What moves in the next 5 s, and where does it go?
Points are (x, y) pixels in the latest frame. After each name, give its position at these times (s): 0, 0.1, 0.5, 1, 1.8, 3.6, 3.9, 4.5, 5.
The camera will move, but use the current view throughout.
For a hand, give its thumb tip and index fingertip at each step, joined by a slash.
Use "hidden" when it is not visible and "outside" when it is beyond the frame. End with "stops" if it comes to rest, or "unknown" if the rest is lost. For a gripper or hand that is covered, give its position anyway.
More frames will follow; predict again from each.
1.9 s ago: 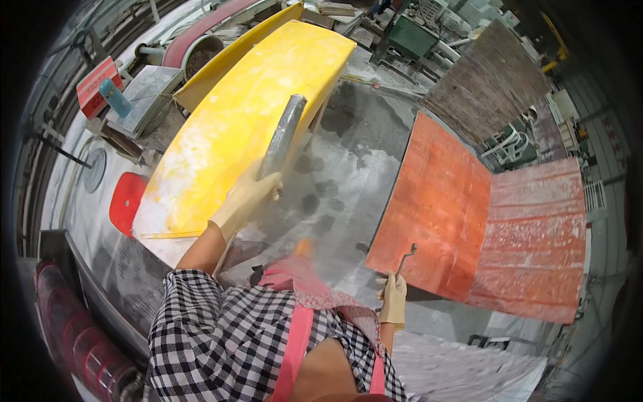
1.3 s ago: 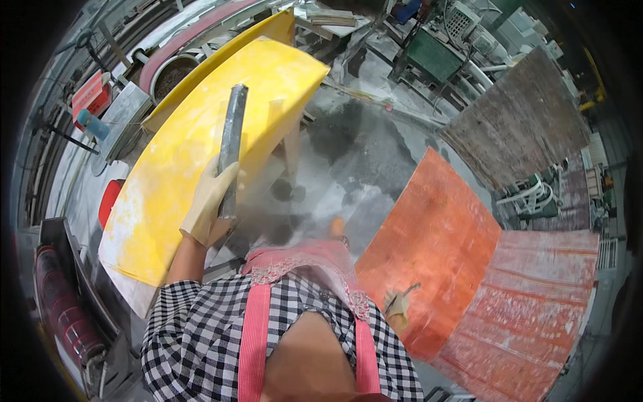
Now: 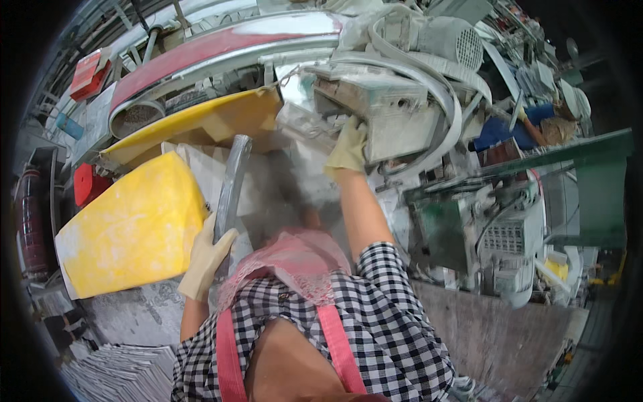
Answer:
gray metal tube: (230, 196) (235, 195) (256, 201) (272, 209) hidden hidden (489, 255) (442, 304) (436, 311)
left hand: (235, 233)/(227, 217) (240, 231)/(231, 215) (263, 240)/(249, 220) (269, 254)/(254, 227) (358, 238)/(360, 227) (451, 264)/(462, 248) (482, 264)/(492, 248) (434, 314)/(445, 293) (431, 320)/(438, 300)
right hand: (357, 117)/(362, 116) (352, 108)/(356, 108) (374, 134)/(370, 132) (369, 128)/(363, 128) (431, 246)/(439, 238) (415, 236)/(407, 238) (400, 235)/(396, 235) (385, 235)/(382, 232) (386, 240)/(382, 234)

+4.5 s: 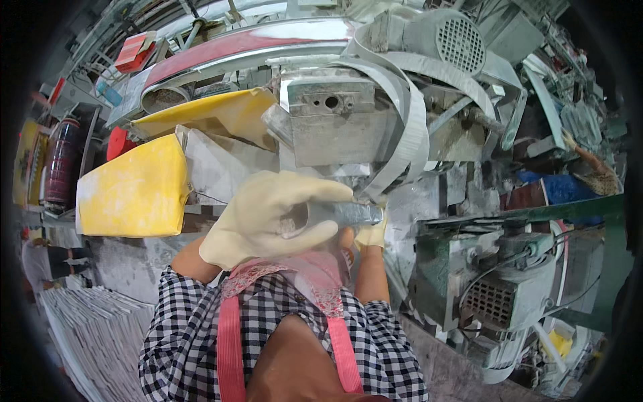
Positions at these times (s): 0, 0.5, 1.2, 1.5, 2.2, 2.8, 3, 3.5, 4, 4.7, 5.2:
gray metal tube: (334, 214) (320, 221) (329, 227) (353, 238) (393, 228) (401, 226) (405, 227) (352, 238) (281, 239) (278, 239) (280, 232)
left hand: (319, 228)/(340, 196) (311, 235)/(325, 202) (290, 235)/(304, 203) (312, 240)/(314, 212) (369, 233)/(348, 203) (377, 226)/(368, 202) (378, 241)/(378, 214) (336, 255)/(353, 227) (266, 252)/(278, 221) (260, 242)/(262, 214) (255, 239)/(261, 215)
right hand: (360, 203)/(361, 202) (361, 209)/(362, 206) (358, 226)/(371, 218) (355, 229)/(352, 229) (378, 228)/(376, 219) (347, 240)/(356, 231) (358, 228)/(352, 224) (364, 230)/(359, 227) (370, 232)/(367, 230) (375, 234)/(365, 230) (383, 228)/(365, 233)

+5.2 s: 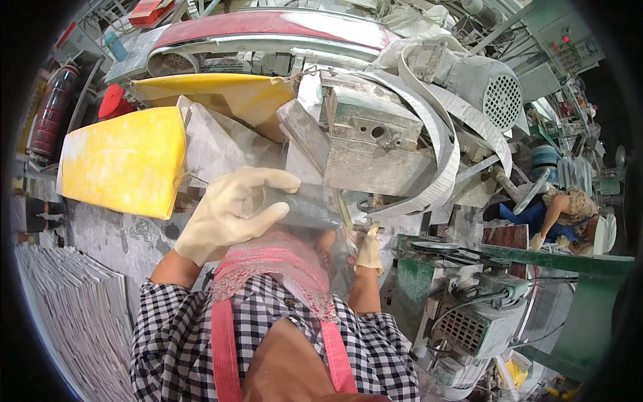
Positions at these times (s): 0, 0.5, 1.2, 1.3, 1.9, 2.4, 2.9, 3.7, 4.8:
gray metal tube: (304, 208) (317, 215) (343, 230) (339, 231) (309, 217) (329, 228) (312, 228) (348, 232) (310, 222)
left hand: (276, 211)/(287, 186) (293, 213)/(302, 190) (324, 228)/(328, 210) (325, 226)/(328, 211) (278, 214)/(277, 203) (300, 234)/(298, 231) (292, 240)/(283, 238) (330, 251)/(303, 242) (276, 229)/(276, 212)
right hand: (377, 224)/(357, 226) (379, 226)/(364, 218) (357, 262)/(372, 249) (342, 256)/(361, 237) (371, 281)/(366, 278) (386, 251)/(388, 245) (358, 213)/(359, 211) (349, 223)/(345, 217) (385, 242)/(387, 237)

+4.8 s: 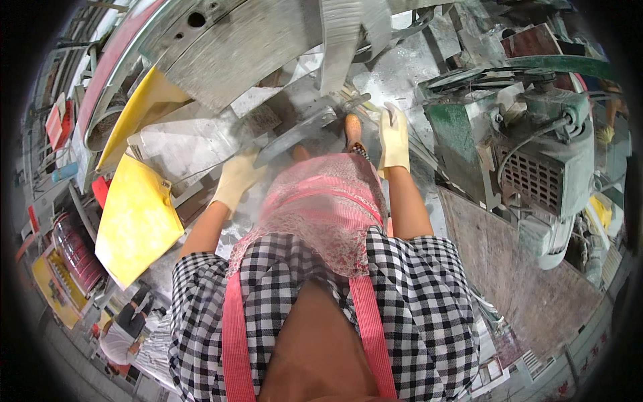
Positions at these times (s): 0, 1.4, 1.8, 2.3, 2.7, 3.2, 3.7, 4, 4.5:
gray metal tube: (293, 138) hidden (398, 85) (408, 81) stops
left hand: (265, 169)/(258, 152) (408, 124)/(416, 120) (499, 79)/(489, 81) (499, 68)/(488, 71) stops
right hand: (383, 109)/(385, 102) (359, 99)/(356, 81) (421, 93)/(426, 75) (430, 107)/(434, 99) (432, 109)/(435, 100) (435, 108)/(436, 102) (431, 108)/(434, 104) (432, 108)/(434, 102) (436, 106)/(437, 96)

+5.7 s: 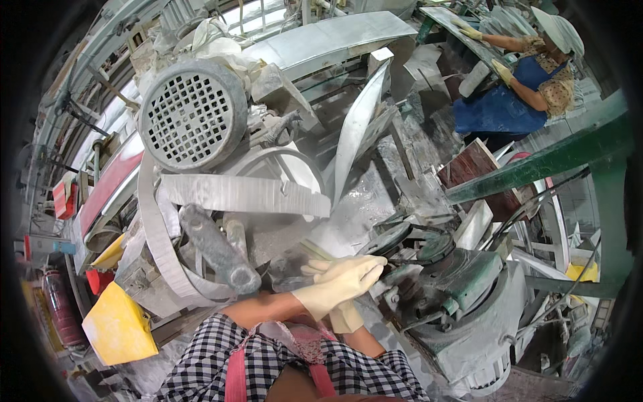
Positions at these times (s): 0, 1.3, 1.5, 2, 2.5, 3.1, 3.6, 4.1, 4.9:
gray metal tube: hidden (287, 376) (201, 371) (77, 277) (97, 288) (89, 307) (73, 292) (82, 288) (101, 282)
left hand: (373, 269)/(371, 259) (279, 348)/(284, 318) (208, 359)/(200, 332) (116, 304)/(120, 283) (135, 290)/(121, 275) (128, 308)/(113, 296) (126, 300)/(112, 293) (135, 280)/(126, 271) (129, 290)/(140, 277)
right hand: (338, 256)/(343, 251) outside/(248, 386) outside/(192, 361) (463, 278)/(460, 218) (335, 80)/(338, 66) (301, 78)/(302, 60) (284, 74)/(280, 65) (291, 87)/(290, 90) (401, 118)/(367, 133)

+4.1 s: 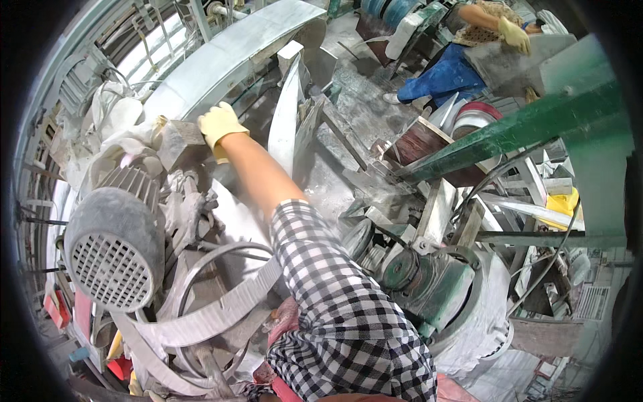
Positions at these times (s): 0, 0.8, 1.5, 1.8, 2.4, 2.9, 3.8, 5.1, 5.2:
gray metal tube: (119, 401) (129, 392) (126, 390) (127, 390) (111, 366) (113, 370) (120, 376) (139, 390) (139, 392)
left hand: (149, 377)/(139, 370) (151, 389)/(152, 375) (149, 387)/(136, 368) (147, 384)/(135, 367) (146, 369)/(134, 359) (147, 373)/(131, 360) (150, 372)/(136, 361) (170, 381)/(145, 373) (169, 382)/(145, 374)
right hand: (204, 126)/(205, 127) (294, 217)/(267, 228) (302, 318)/(290, 311) (284, 301)/(286, 295) (285, 276)/(286, 267) (293, 267)/(291, 258) (271, 300)/(278, 290) (324, 188)/(318, 188) (316, 134)/(318, 128)

